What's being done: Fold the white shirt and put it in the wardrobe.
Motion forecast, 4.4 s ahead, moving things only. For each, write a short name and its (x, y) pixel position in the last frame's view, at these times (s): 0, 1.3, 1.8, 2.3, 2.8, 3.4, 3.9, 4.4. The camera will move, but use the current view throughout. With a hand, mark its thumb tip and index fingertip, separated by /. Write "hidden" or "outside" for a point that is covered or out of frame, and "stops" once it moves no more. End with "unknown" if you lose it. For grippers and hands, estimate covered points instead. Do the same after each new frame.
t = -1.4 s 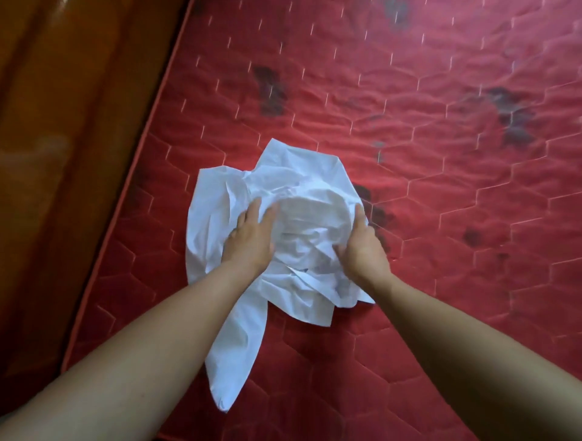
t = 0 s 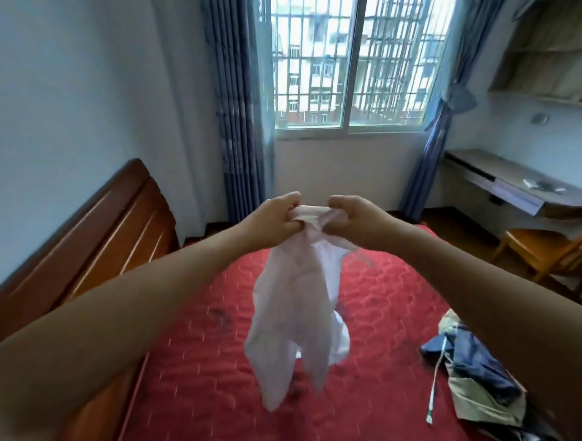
white button-up shirt: (298, 300) (332, 305) (327, 246) (344, 245) (358, 286) (353, 283) (341, 279) (333, 240)
left hand: (299, 222)/(290, 217) (295, 221)/(300, 218) (241, 172)/(248, 164) (249, 173)/(261, 168) (303, 178)/(298, 207) (277, 261)/(295, 255) (259, 211)/(262, 220) (247, 171)/(236, 188)
right hand: (329, 225)/(331, 225) (356, 256)/(368, 252) (368, 162)/(366, 148) (392, 161)/(396, 165) (396, 199)/(400, 186) (391, 195)/(413, 197) (415, 188)/(409, 185) (396, 169)/(406, 168)

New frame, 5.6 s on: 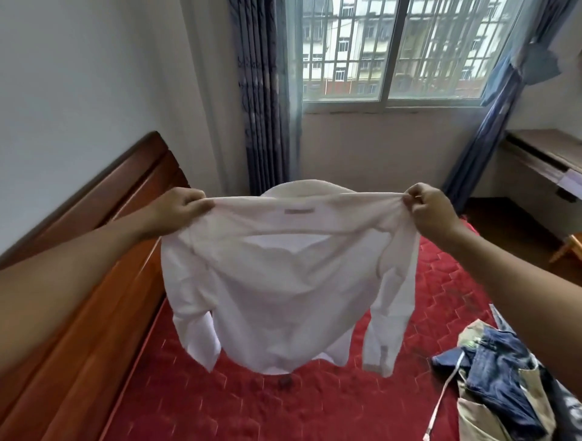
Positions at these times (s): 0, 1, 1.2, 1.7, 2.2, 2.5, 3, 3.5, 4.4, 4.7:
white button-up shirt: (291, 277) (290, 280) (294, 302) (302, 309) (309, 185) (308, 223) (307, 347) (307, 382) (307, 375) (307, 375)
left hand: (215, 201)/(201, 218) (210, 210)/(207, 224) (211, 252)/(209, 261) (215, 235)/(224, 238) (219, 107)/(224, 109) (226, 211)/(236, 211) (246, 396)/(253, 397) outside (272, 427)/(267, 421) outside/(295, 421)
right hand: (408, 200)/(405, 205) (403, 236)/(397, 234) (393, 269)/(392, 273) (375, 242)/(374, 246) (404, 114)/(399, 110) (382, 206)/(376, 205) (368, 406)/(364, 402) outside (344, 422)/(346, 420) outside/(328, 427)

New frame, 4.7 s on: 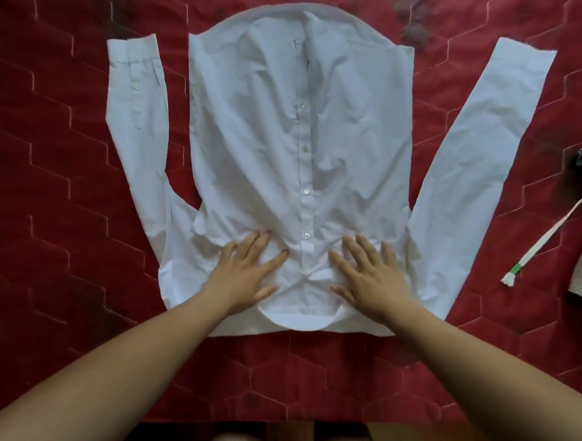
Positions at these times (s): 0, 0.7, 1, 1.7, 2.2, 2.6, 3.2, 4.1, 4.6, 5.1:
white button-up shirt: (306, 177) (306, 177) (306, 177) (306, 177) (306, 177) (289, 196) (304, 191) (292, 174) (294, 181) (300, 188)
left hand: (274, 283)/(281, 250) (268, 134)/(254, 98) (233, 71)/(225, 40) (236, 133)/(228, 100) (187, 242)/(157, 225) (139, 196)/(125, 185) (239, 121)/(239, 125) (201, 171)/(202, 172) (192, 196)/(176, 183) (207, 243)/(183, 203)
right hand: (333, 284)/(338, 257) (336, 122)/(354, 92) (370, 68)/(369, 43) (277, 156)/(280, 118) (173, 170)/(171, 165) (148, 147)/(140, 125) (284, 98)/(287, 94) (253, 166)/(271, 156) (198, 288)/(197, 289) (233, 293)/(232, 286)

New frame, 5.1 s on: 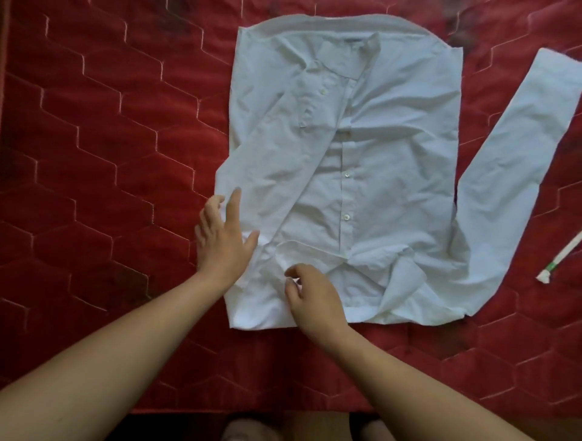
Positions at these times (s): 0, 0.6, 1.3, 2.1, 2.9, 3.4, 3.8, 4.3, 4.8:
white button-up shirt: (346, 182) (346, 182) (350, 183) (341, 185) (345, 177) (345, 177) (344, 179) (349, 124) (348, 119)
left hand: (258, 233)/(237, 192) (495, 219)/(498, 201) (416, 151)/(416, 148) (372, 146)/(361, 127) (381, 260)/(383, 240) (258, 276)/(249, 253) (242, 293)/(244, 281) (191, 95)/(199, 110) (240, 197)/(254, 178)
right hand: (287, 282)/(283, 275) (548, 173)/(562, 172) (403, 115)/(398, 95) (373, 88)/(358, 72) (445, 251)/(452, 256) (451, 288)/(458, 273) (441, 292)/(460, 256) (526, 100)/(495, 120) (430, 182)/(417, 173)

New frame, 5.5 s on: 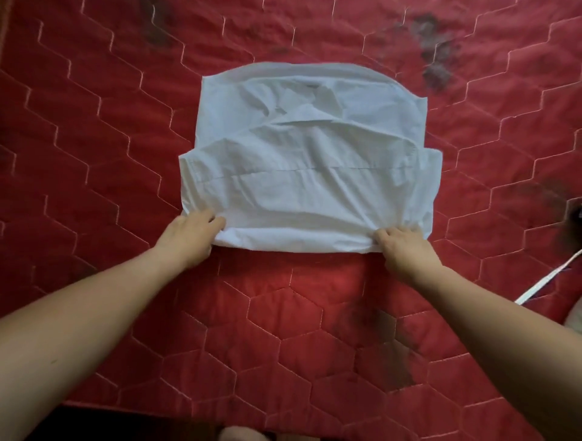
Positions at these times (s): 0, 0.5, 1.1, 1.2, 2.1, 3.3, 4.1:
white button-up shirt: (311, 166) (308, 223) (311, 195) (309, 191) (304, 190) (379, 184) (340, 218)
left hand: (204, 238)/(219, 225) (220, 210)/(211, 186) (201, 134)/(204, 131) (208, 133)/(209, 126) (215, 221)/(177, 195) (451, 241)/(438, 224) (264, 192)/(259, 174)
right hand: (392, 249)/(379, 236) (403, 213)/(412, 200) (448, 139)/(441, 146) (438, 137)/(436, 137) (254, 170)/(232, 149) (416, 141)/(399, 138) (390, 221)/(394, 221)

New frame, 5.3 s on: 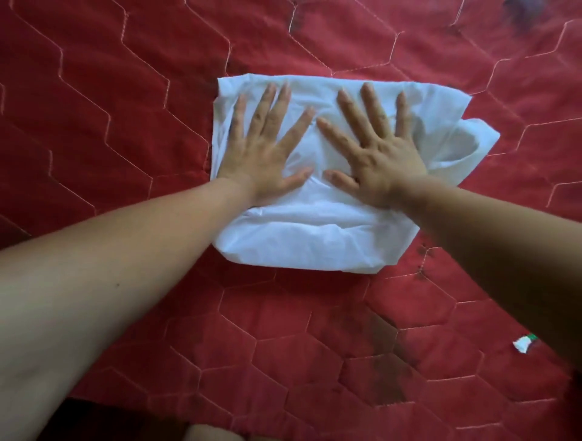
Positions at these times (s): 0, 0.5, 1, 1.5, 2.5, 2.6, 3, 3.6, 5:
white button-up shirt: (332, 173) (332, 173) (332, 173) (332, 173) (270, 274) hidden hidden hidden hidden
left hand: (307, 166)/(308, 109) (276, 227)/(280, 176) (270, 161)/(262, 108) (247, 160)/(207, 134) outside/(50, 52) unknown
right hand: (325, 169)/(324, 116) (325, 234)/(338, 179) (374, 141)/(406, 95) (448, 137)/(470, 165) outside/(552, 126) unknown

